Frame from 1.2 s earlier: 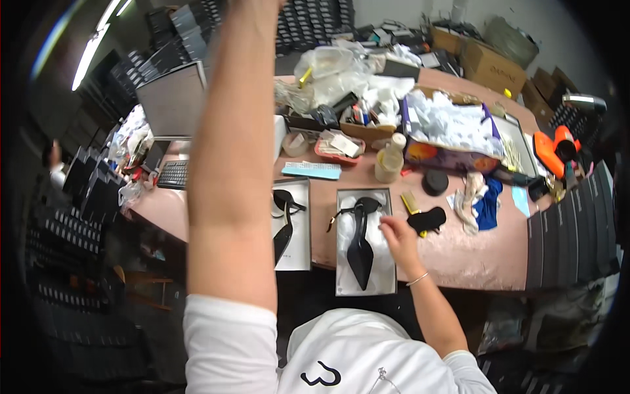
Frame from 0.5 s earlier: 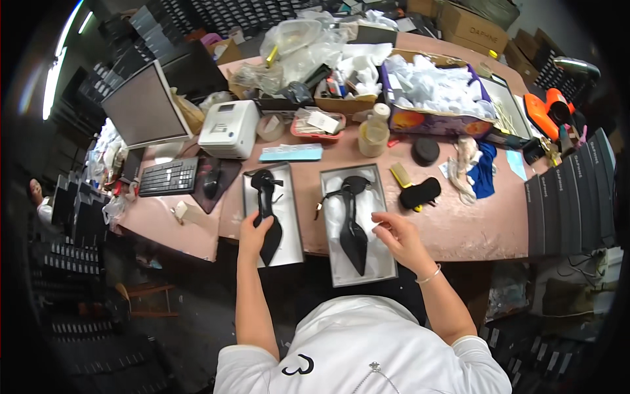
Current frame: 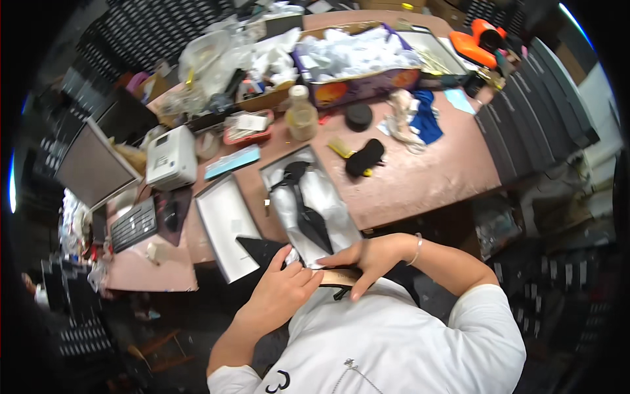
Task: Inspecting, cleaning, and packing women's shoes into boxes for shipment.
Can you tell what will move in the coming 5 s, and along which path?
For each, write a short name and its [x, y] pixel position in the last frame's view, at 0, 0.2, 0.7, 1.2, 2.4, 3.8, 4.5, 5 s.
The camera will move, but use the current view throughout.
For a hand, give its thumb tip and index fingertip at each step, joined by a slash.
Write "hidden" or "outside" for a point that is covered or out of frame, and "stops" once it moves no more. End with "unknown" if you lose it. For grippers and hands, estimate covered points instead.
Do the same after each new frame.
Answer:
black pointed high-heel shoe: [295, 268] [383, 209] [427, 155] [432, 159] stops
black pointed high-heel shoe: [306, 211] [306, 211] [294, 210] [364, 213] [295, 224] [279, 216] [247, 262] [293, 277]
left hand: [305, 286]/[319, 272] [298, 211]/[284, 189] [286, 203]/[277, 190] [309, 229]/[314, 220] [307, 218]/[317, 215] [292, 242]/[319, 228] [240, 235]/[248, 225] [292, 232]/[307, 230]
right hand: [352, 293]/[323, 255] [402, 248]/[391, 208] [420, 170]/[418, 147] [388, 249]/[365, 218] [346, 271]/[338, 214] [330, 259]/[319, 212] [356, 271]/[341, 256] [328, 254]/[305, 224]

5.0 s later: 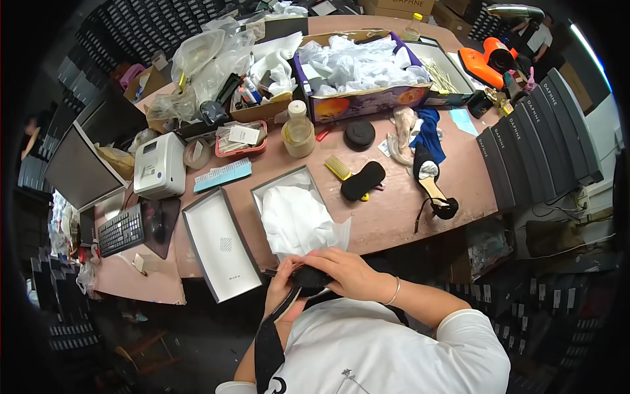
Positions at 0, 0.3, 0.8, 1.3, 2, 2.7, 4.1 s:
black pointed high-heel shoe: [285, 307] [266, 300] [246, 298] [226, 294] [228, 296] [243, 314] [220, 241]
yellow brush with red handle: [341, 170] [341, 170] [341, 170] [346, 167] [249, 271] [274, 311] [355, 209]
black oval sponge pad: [363, 180] [363, 180] [383, 158] stops
left hand: [285, 261]/[300, 259] [271, 255]/[291, 246] [244, 259]/[267, 256] [221, 259]/[246, 256] [202, 257]/[220, 250] [211, 261]/[233, 259] [222, 266]/[248, 268]
right hand: [321, 285]/[299, 256] [346, 226]/[331, 183] [357, 174]/[363, 159] [344, 185]/[342, 165] [276, 304]/[258, 289] [273, 299]/[262, 288] [299, 328]/[280, 310]

